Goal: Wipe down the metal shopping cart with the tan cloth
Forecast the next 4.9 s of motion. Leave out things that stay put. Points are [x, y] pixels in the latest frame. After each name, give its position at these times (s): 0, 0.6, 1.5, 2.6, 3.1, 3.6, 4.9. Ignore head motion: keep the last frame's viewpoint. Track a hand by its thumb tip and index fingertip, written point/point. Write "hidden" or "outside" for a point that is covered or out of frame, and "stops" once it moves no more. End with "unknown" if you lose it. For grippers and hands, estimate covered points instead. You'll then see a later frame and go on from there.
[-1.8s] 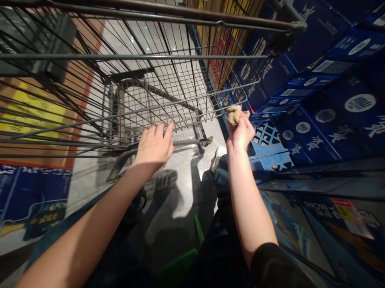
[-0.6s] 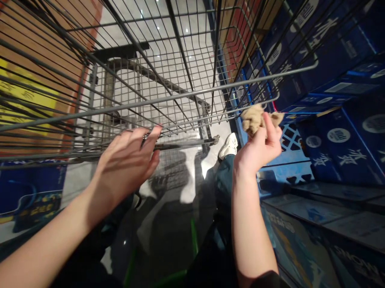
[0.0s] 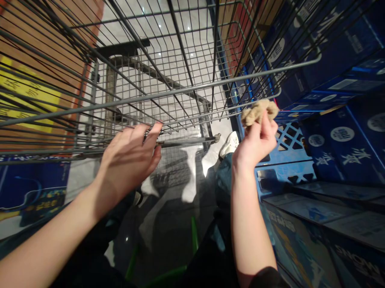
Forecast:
tan cloth: [259, 112] [219, 122] [264, 110] [277, 101] [291, 104] hidden [228, 122]
metal shopping cart: [155, 70] [157, 72] [155, 71] [119, 57] [105, 44] [109, 48] [109, 46]
left hand: [156, 149]/[161, 123] [158, 146]/[158, 123] [156, 148]/[160, 122] [161, 143]/[166, 119] [161, 144]/[166, 119] [159, 146]/[164, 121] [160, 148]/[164, 121]
right hand: [253, 124]/[255, 108] [220, 131]/[215, 122] [251, 122]/[253, 109] [269, 103]/[267, 93] [283, 99]/[277, 100] unknown

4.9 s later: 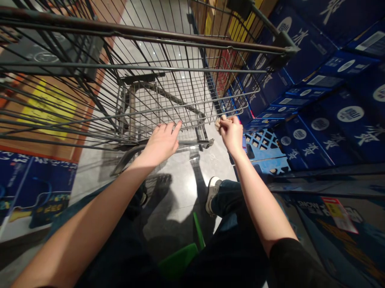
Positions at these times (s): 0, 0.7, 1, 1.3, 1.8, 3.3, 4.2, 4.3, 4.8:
tan cloth: [221, 123] [228, 122] [241, 116] [221, 126] [219, 131] hidden [201, 128] [203, 124] [199, 129]
right hand: [224, 127]/[219, 123] [231, 125]/[225, 121] [242, 119]/[238, 114] [224, 123]/[225, 122] [225, 125]/[229, 123] unknown

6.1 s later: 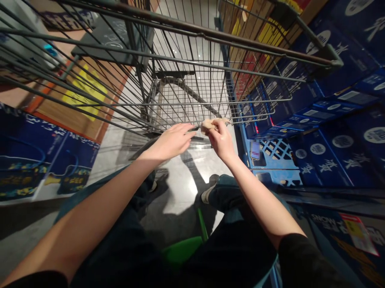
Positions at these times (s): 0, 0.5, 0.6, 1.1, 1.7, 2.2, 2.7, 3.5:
tan cloth: [209, 125] [206, 125] [205, 128] [199, 137] [189, 128] [185, 126] [182, 129] [174, 129]
metal shopping cart: [183, 76] [176, 76] [174, 75] [173, 75] [171, 76] [168, 77] [165, 77] [162, 78]
left hand: [188, 139]/[195, 134] [173, 131]/[180, 126] [174, 134]/[181, 128] [175, 134]/[182, 130] [175, 134]/[180, 130] [166, 134]/[168, 135] [153, 132]/[157, 132] [152, 136]/[153, 136]
right hand: [208, 131]/[203, 129] [203, 133]/[200, 134] [203, 136]/[200, 138] [198, 142]/[196, 144] [186, 137]/[183, 137] [182, 136]/[179, 135] [180, 135]/[177, 135] [171, 141]/[167, 140]

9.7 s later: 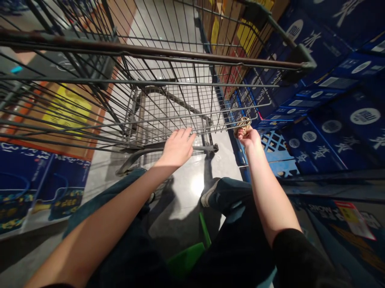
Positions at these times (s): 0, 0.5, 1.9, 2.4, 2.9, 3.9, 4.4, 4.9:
tan cloth: hidden [254, 124] hidden hidden [263, 118] [302, 113] [313, 109] [324, 104]
metal shopping cart: [170, 84] [168, 85] [158, 79] [158, 86] [151, 85] [173, 94] [191, 102] [167, 109]
left hand: [190, 144]/[194, 134] [189, 143]/[193, 134] [223, 75]/[228, 61] [226, 74]/[206, 92] [205, 78]/[177, 99] unknown

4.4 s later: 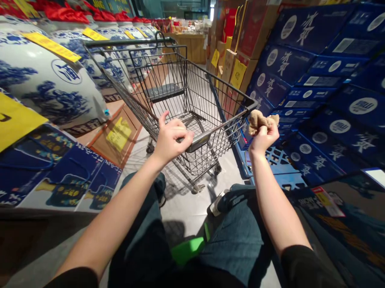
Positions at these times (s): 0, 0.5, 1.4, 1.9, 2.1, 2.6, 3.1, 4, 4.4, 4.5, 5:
tan cloth: [258, 116] [262, 113] [189, 118] [146, 110] [154, 113] [138, 116] [139, 137] [148, 138] [156, 141] [158, 143] [155, 148]
metal shopping cart: [184, 110] [177, 115] [177, 105] [175, 101] [174, 103] [170, 103] [172, 103] [171, 102] [170, 102] stops
left hand: [193, 132]/[184, 146] [171, 132]/[162, 144] [136, 106]/[148, 124] [128, 105]/[149, 107] [135, 111]/[154, 117] [131, 117]/[153, 115] [131, 114]/[152, 110] [129, 114]/[152, 116] [128, 114]/[150, 121] [127, 115]/[148, 123] [125, 114]/[144, 124]

